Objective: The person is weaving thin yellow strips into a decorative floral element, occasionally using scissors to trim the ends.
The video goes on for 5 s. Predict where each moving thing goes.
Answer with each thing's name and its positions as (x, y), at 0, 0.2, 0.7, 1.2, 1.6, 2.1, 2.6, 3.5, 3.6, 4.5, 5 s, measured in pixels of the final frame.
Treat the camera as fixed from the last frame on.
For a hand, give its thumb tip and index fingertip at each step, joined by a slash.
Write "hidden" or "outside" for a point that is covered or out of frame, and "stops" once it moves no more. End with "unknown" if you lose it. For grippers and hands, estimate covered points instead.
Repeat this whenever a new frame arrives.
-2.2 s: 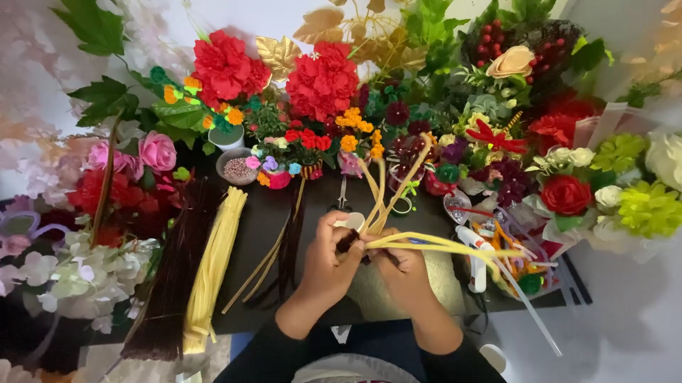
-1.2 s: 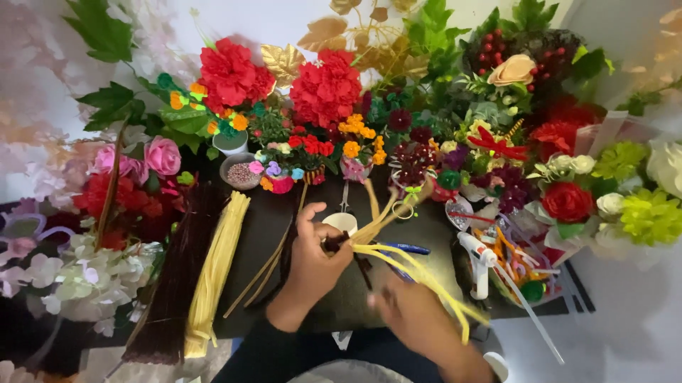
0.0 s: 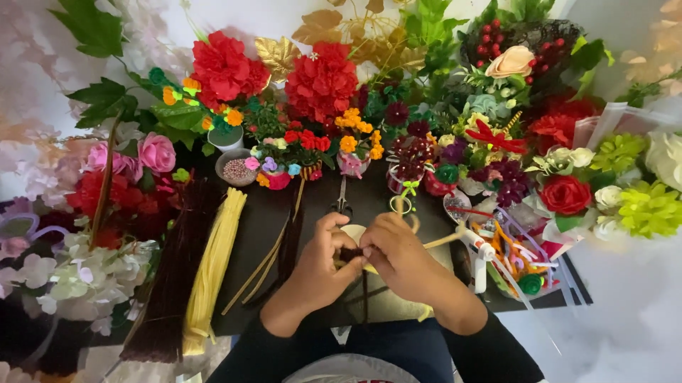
woven yellow, tan and brown pipe cleaner piece on white tube: (355, 251) (350, 230) (358, 236) (357, 228) (354, 229) (356, 232) (356, 227) (357, 229) (357, 228) (351, 248) (355, 256)
left hand: (363, 262)/(348, 222) (353, 232)/(347, 210) (350, 227)/(357, 225) (362, 228)/(371, 215) (355, 228)/(366, 218) (348, 222)/(364, 227) (351, 237)/(339, 210) (348, 233)/(350, 222) (348, 235)/(345, 216) (347, 247)/(361, 213) (354, 261)/(363, 232)
right hand: (366, 246)/(365, 252) (388, 251)/(377, 250) (370, 239)/(369, 237) (375, 230)/(375, 229) (380, 228)/(370, 228) (383, 232)/(365, 235) (383, 238)/(376, 233) (370, 245)/(365, 241) (371, 244)/(367, 241) (370, 241)/(358, 224) (375, 258)/(366, 260)

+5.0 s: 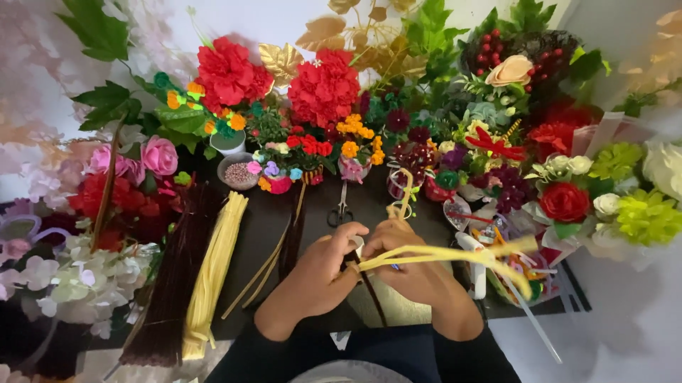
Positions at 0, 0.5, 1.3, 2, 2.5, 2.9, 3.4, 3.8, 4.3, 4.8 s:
woven yellow, tan and brown pipe cleaner piece on white tube: (357, 261) (355, 258) (352, 247) (350, 250) (353, 252) (350, 250) (319, 229) (322, 229) stops
blue-handled cutting pliers: (394, 260) (394, 260) (394, 260) (394, 260) (394, 260) (394, 260) (394, 260) (391, 256) (391, 263) (367, 249)
left hand: (356, 265)/(366, 236) (358, 257)/(365, 242) (358, 252)/(362, 236) (357, 259)/(364, 251) (358, 266)/(349, 253) (359, 254)/(365, 241) (330, 233)/(327, 232) (333, 231)/(326, 229) (331, 224)/(327, 228) (337, 228)/(333, 237)
right hand: (377, 263)/(368, 265) (371, 258)/(367, 257) (373, 254)/(374, 243) (375, 264)/(359, 259) (384, 261)/(363, 257) (383, 261)/(362, 254) (398, 248)/(399, 228) (390, 275)/(408, 246) (392, 268)/(368, 255) (362, 263)/(352, 253)

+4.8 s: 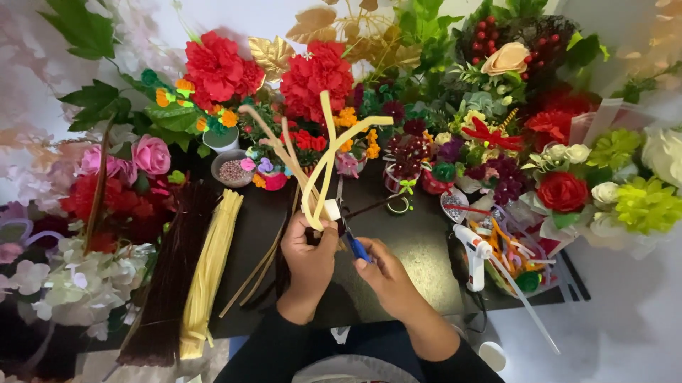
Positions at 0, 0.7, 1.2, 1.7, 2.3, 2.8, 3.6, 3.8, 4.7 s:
woven yellow, tan and brown pipe cleaner piece on white tube: (320, 223) (319, 223) (323, 226) (317, 226) (338, 244) (346, 250) (355, 240) (353, 241) (360, 244)
blue-handled cutting pliers: (356, 245) (358, 243) (362, 246) (377, 247) (374, 270) stops
left hand: (331, 223)/(328, 233) (330, 224)/(327, 233) (336, 225)/(332, 231) (333, 227)/(328, 232) (345, 248)/(342, 258) (363, 251)/(358, 254) (350, 241)/(348, 221) (355, 238)/(356, 226) (361, 233)/(348, 216)
right hand: (357, 258)/(347, 248) (359, 258)/(351, 250) (360, 258)/(355, 256) (372, 252)/(389, 235) (363, 238)/(356, 237) (367, 242)/(365, 237) (371, 234)/(369, 239) (368, 230)/(369, 222) (374, 230)/(368, 231)

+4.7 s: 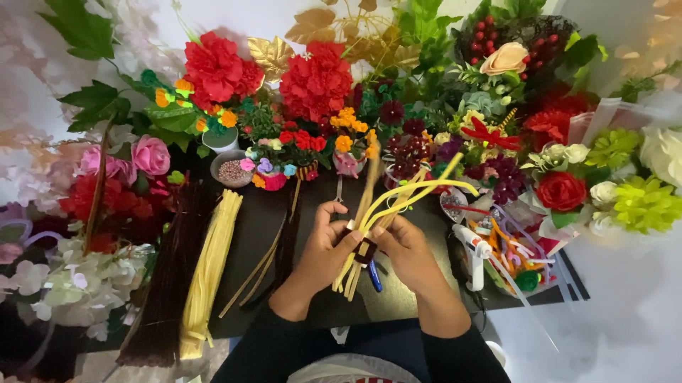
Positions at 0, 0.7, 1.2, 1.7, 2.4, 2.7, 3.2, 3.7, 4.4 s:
left hand: (361, 232)/(348, 216) (359, 261)/(350, 228) (359, 259)/(350, 216) (356, 258)/(347, 215) (354, 257)/(343, 211) (354, 257)/(344, 214) (354, 255)/(348, 214) (371, 255)/(366, 214) (359, 256)/(369, 229)
right hand: (374, 229)/(368, 231) (384, 229)/(379, 232) (389, 231)/(383, 230) (390, 231)/(384, 228) (389, 233)/(386, 229) (388, 233)/(385, 232) (387, 232)/(384, 231) (392, 234)/(389, 227) (375, 244)/(366, 244)

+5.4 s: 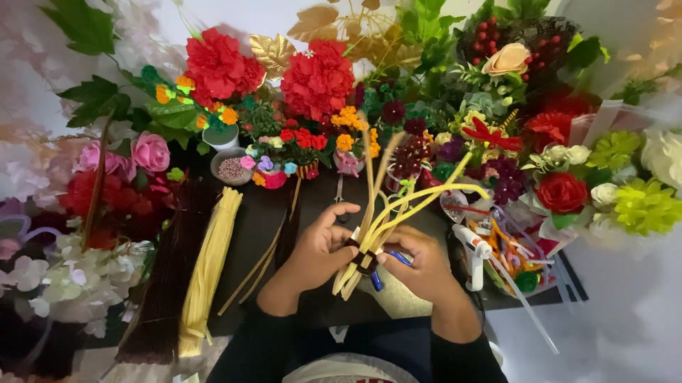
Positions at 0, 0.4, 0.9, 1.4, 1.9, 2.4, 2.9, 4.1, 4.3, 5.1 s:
woven yellow, tan and brown pipe cleaner piece on white tube: (362, 255) (364, 258) (362, 242) (373, 244) (377, 243) stops
left hand: (354, 252)/(360, 209) (357, 252)/(361, 209) (353, 238)/(346, 206) (363, 248)/(357, 211) (365, 251)/(357, 213) (366, 251)/(358, 213) (366, 250)/(357, 215) (366, 250)/(359, 227) (366, 249)/(359, 228) (370, 254)/(360, 226)
right hand: (375, 255)/(376, 244) (381, 249)/(380, 249) (394, 249)/(391, 248) (386, 263)/(393, 252) (389, 263)/(397, 250) (390, 262)/(399, 251) stops

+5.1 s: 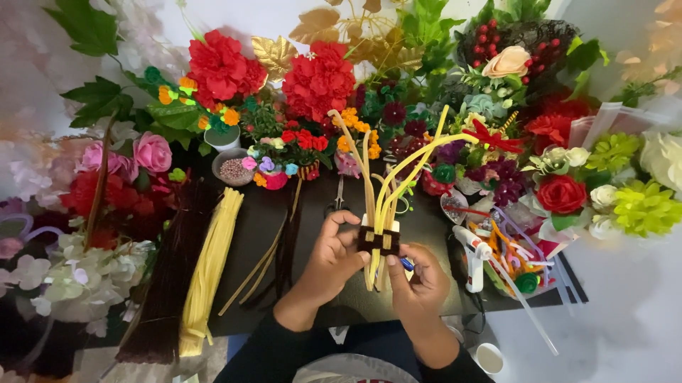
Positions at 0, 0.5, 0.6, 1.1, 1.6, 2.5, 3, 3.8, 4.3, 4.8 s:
woven yellow, tan and brown pipe cleaner piece on white tube: (378, 240) (377, 239) (377, 239) (377, 240) (376, 241) (374, 241) (362, 254) (370, 271) (369, 270) (374, 253)
left hand: (369, 255)/(359, 227) (370, 252)/(358, 222) (371, 252)/(359, 222) (370, 253)/(357, 222) (370, 254)/(356, 223) (368, 249)/(361, 218) (370, 249)/(371, 246) (373, 256)/(372, 250) (372, 253)/(377, 246) (374, 266)/(379, 233)
right hand: (391, 259)/(397, 248) (389, 257)/(392, 244) (391, 258)/(403, 238) (390, 258)/(396, 248) (390, 259)/(395, 248) (387, 258)/(392, 254) (388, 248)/(379, 228) (386, 248)/(378, 239) (380, 241)/(375, 235) (393, 225)/(389, 213)

